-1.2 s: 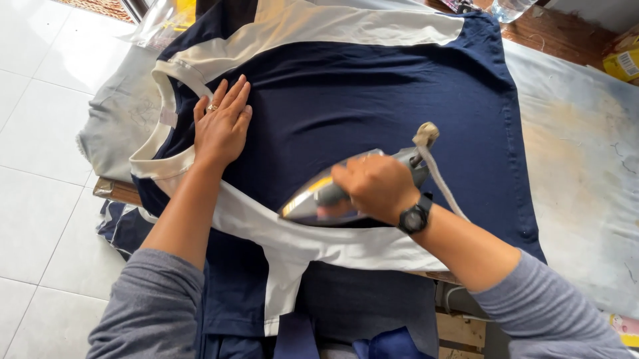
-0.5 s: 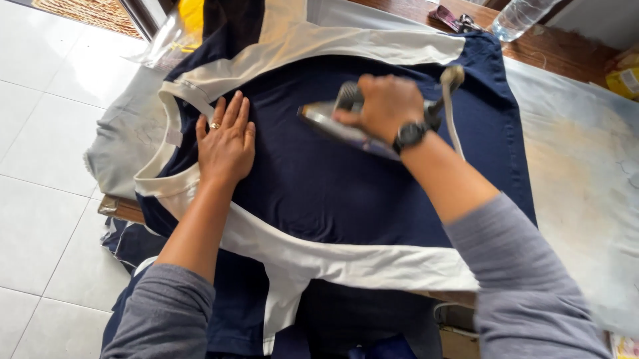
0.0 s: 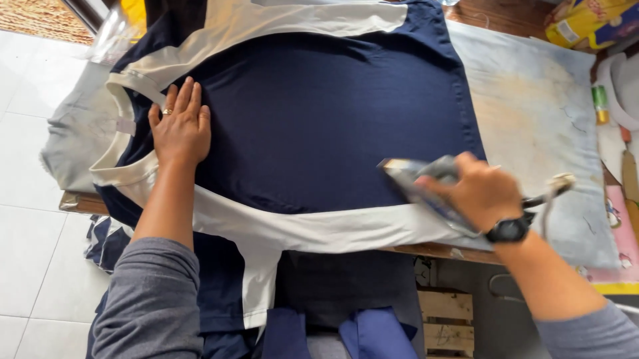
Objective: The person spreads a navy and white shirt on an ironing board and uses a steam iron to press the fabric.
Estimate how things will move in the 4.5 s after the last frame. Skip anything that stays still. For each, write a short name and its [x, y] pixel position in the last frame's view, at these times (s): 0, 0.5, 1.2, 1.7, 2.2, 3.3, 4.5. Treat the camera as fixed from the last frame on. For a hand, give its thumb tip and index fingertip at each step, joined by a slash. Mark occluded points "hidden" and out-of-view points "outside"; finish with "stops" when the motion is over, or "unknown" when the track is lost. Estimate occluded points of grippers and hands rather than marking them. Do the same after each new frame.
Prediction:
grey steam iron: [449, 194] [468, 224] [303, 195] [250, 193] [260, 189] [416, 143] [313, 49]
navy and white shirt: [295, 130] [295, 130] [306, 137] [304, 138] [315, 136] [304, 130] [304, 130]
left hand: [204, 107]/[196, 83] [206, 155]/[184, 131] [139, 233]/[145, 240] [112, 244]/[124, 250] [127, 237]/[116, 240] [257, 159]/[236, 126] [224, 153]/[215, 134]
right hand: [419, 186]/[462, 179] [441, 220]/[479, 202] [268, 195]/[294, 173] [213, 203]/[229, 178] [222, 204]/[235, 171] [381, 139]/[430, 123] [271, 40]/[305, 23]

